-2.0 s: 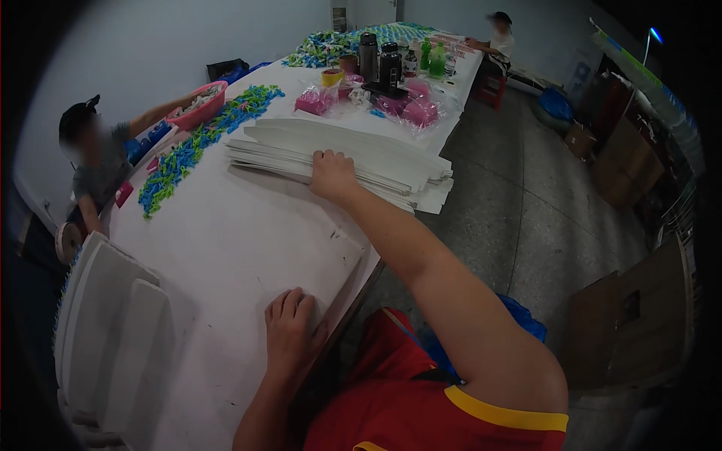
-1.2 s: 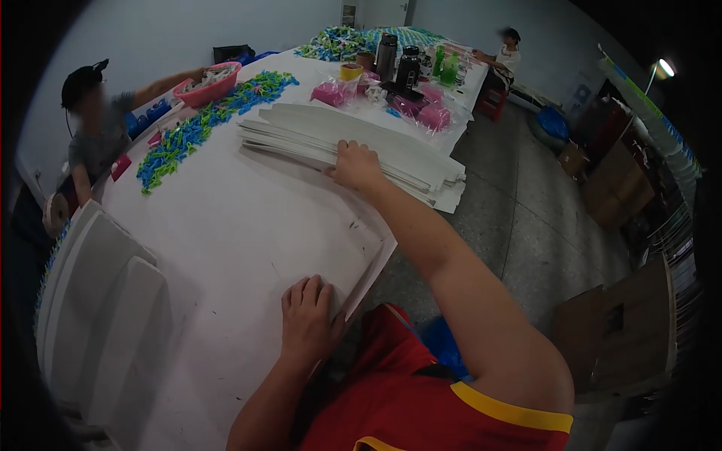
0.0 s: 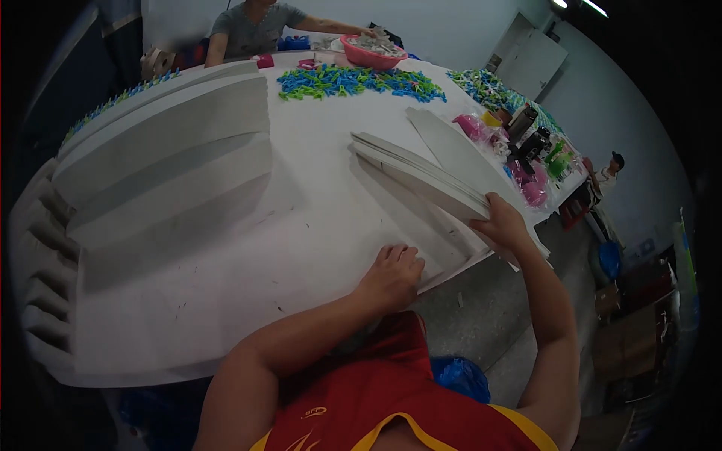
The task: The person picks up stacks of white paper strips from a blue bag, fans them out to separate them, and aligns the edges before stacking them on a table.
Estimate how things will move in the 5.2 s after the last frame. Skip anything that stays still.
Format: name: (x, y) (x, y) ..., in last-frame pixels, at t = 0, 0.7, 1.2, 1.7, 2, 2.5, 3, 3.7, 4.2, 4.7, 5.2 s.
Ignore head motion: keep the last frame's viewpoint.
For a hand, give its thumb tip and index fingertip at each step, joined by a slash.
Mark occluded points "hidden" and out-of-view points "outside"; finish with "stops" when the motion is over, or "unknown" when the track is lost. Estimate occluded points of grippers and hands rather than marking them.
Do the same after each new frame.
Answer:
stack of white paper strips: (434, 184) (297, 289) (292, 285) (310, 280) (308, 276) (304, 278) (300, 283) (288, 268) (276, 276) (263, 280) (247, 271)
left hand: (414, 286)/(419, 264) (250, 328)/(223, 283) (191, 343)/(157, 294) (187, 334)/(160, 288) (184, 335)/(164, 283) (184, 337)/(155, 277) (186, 338)/(158, 281) (192, 325)/(163, 277) (195, 330)/(156, 279) (198, 328)/(147, 279) unknown
right hand: (471, 225)/(487, 202) (366, 283)/(355, 241) (395, 268)/(392, 219) (408, 259)/(415, 204) (410, 264)/(410, 209) (414, 263)/(416, 209) (416, 267)/(414, 213) (411, 261)/(404, 211) (414, 263)/(407, 214) (406, 266)/(394, 215) (346, 282)/(326, 225)

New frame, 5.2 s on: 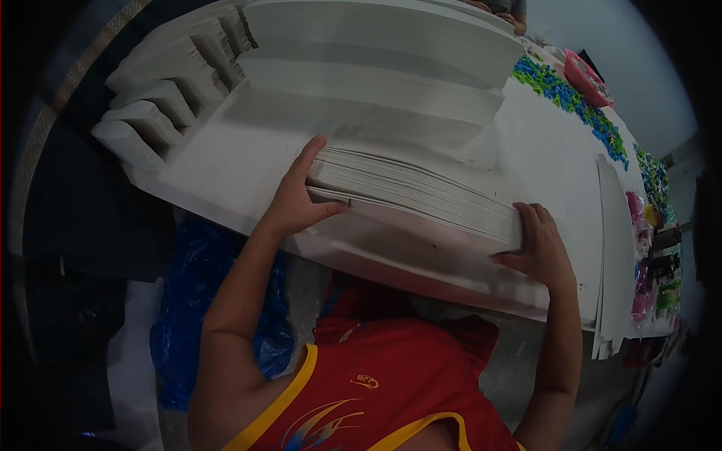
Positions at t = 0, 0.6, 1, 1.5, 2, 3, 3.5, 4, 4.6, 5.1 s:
stack of white paper strips: (423, 194) (421, 192) (436, 201) (468, 229) (490, 234) (490, 227) (463, 229) (434, 219) (430, 215) (429, 213)
right hand: (501, 262)/(518, 205) (500, 258)/(519, 202) (500, 260)/(520, 208) (500, 271)/(526, 226) (498, 273)/(527, 227) (522, 290)/(536, 277) (516, 236)/(529, 212) (509, 237)/(523, 208) (509, 250)/(520, 226) (512, 248)/(521, 230)

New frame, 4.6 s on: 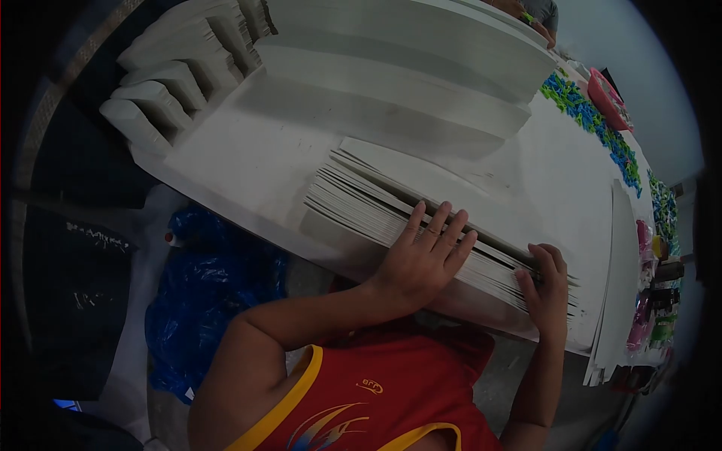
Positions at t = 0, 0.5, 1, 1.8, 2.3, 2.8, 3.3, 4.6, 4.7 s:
stack of white paper strips: (443, 229) (443, 227) (439, 223) (439, 231) (437, 233) (478, 252) (497, 263) (494, 274) (490, 275)
single white paper strip: hidden hidden hidden (440, 196) (443, 195) (528, 204) (528, 211) stops
left hand: (451, 260)/(468, 232) (452, 260)/(470, 233) (451, 255)/(471, 226) (451, 253)/(473, 224) (449, 253)/(473, 226) (440, 251)/(474, 223) (434, 257)/(472, 215) (350, 228)/(370, 181) (352, 225)/(369, 184)
right hand: (519, 273)/(532, 250) (522, 271)/(533, 254) (514, 233)/(524, 214) (517, 246)/(519, 233) (518, 233)/(521, 224) (579, 237)/(582, 231) (540, 318)/(579, 270) (547, 321)/(574, 290) (544, 323)/(570, 296)

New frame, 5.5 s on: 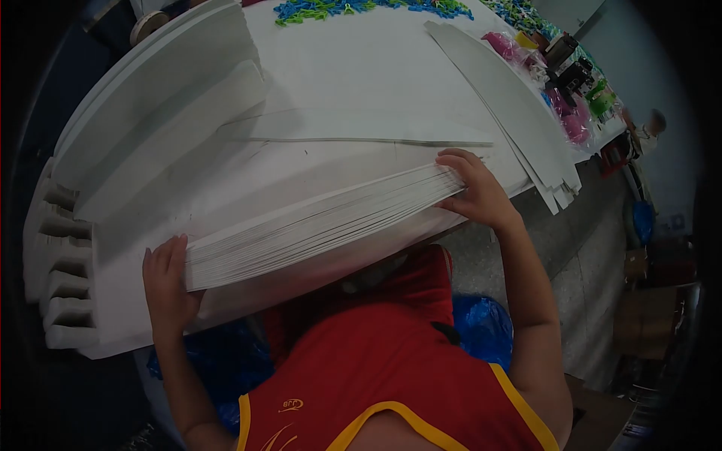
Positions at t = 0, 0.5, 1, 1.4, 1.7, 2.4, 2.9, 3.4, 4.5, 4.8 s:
stack of white paper strips: (325, 229) (305, 236) (297, 239) (289, 245) (279, 244) (284, 249) (290, 241) (302, 239) (311, 240) (312, 240)
single white paper strip: hidden hidden (312, 208) (302, 193) (307, 165) (350, 119) stops
left hand: (203, 281)/(185, 237) (277, 265)/(284, 224) (283, 264)/(287, 231) (288, 268)/(291, 240) (292, 271)/(293, 244) (291, 272)/(296, 251) (285, 269)/(292, 250) (294, 268)/(295, 232) (295, 279)/(295, 229) (296, 277)/(296, 229)
right hand: (441, 207)/(442, 158) (394, 206)/(395, 177) (375, 182)/(382, 180) (371, 157)/(378, 158) (368, 162)/(364, 149) (391, 191)/(378, 180) (393, 228)/(385, 183) (399, 252)/(379, 179) (394, 256)/(397, 248) (394, 260)/(394, 251)

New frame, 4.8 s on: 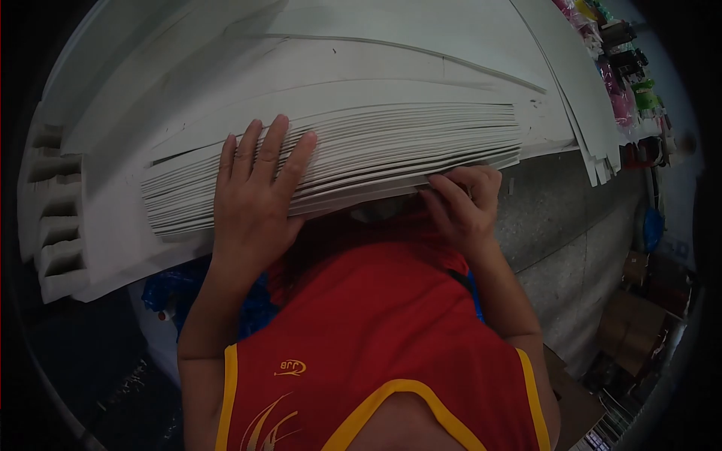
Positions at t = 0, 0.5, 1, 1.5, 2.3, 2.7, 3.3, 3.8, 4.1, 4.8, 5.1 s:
stack of white paper strips: (333, 152) (333, 154) (331, 154) (329, 156) (333, 153) (329, 156) (306, 153) (307, 145) (335, 118) (354, 103) (346, 108)
single white paper strip: (393, 28) (393, 28) (393, 28) (393, 28) (393, 28) (393, 28) (370, 30) (327, 96) hidden hidden hidden
left hand: (307, 199)/(315, 136) (304, 200)/(314, 137) (301, 200)/(314, 137) (301, 199)/(315, 137) (302, 201)/(313, 137) (306, 199)/(312, 136) (312, 196)/(311, 134) (279, 168)/(288, 93) (299, 161)/(288, 83) (287, 153)/(274, 89) (241, 179)/(225, 106)
right hand: (429, 191)/(434, 181) (429, 182)/(426, 178) (424, 186)/(427, 185) (426, 182)/(430, 180) (426, 184)/(425, 179) (448, 89)/(459, 64) (434, 39)/(434, 25) (396, 87)/(388, 77) (402, 134)/(395, 76) (479, 124)/(488, 69) (482, 126)/(498, 72)

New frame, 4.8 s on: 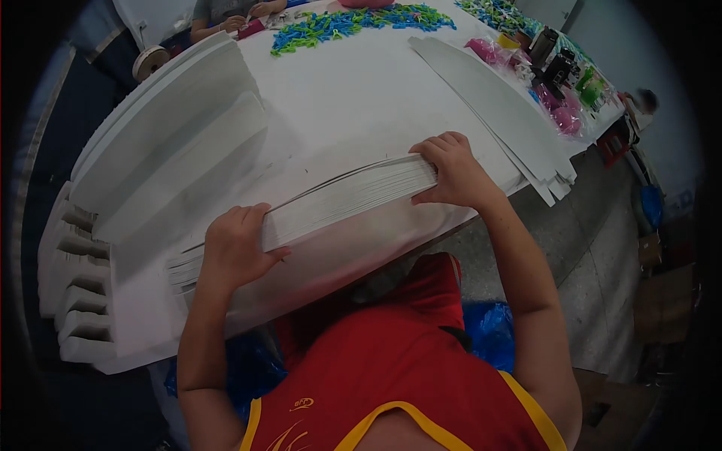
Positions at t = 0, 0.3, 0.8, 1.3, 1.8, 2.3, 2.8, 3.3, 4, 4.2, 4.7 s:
stack of white paper strips: (322, 211) (318, 215) (312, 226) (309, 225) (302, 217) (295, 228) (293, 240) (289, 243) (275, 249) (259, 250) (135, 151)
left hand: (283, 252)/(267, 208) (253, 273)/(236, 221) (203, 299)/(180, 252) (191, 292)/(169, 245) (194, 292)/(177, 251) (179, 283)/(161, 271) (180, 297)/(152, 265) (180, 297)/(153, 272) (167, 273)/(182, 277) (148, 268)/(165, 270) (58, 213)/(68, 211)
right hand: (420, 200)/(414, 154) (427, 200)/(427, 152) (422, 207)/(416, 147) (421, 199)/(430, 137) (427, 206)/(416, 156) (438, 182)/(440, 157) (442, 194)/(441, 163) (440, 179)/(444, 160) (438, 168)/(428, 180) (437, 146)/(426, 158) (236, 35)/(252, 44)

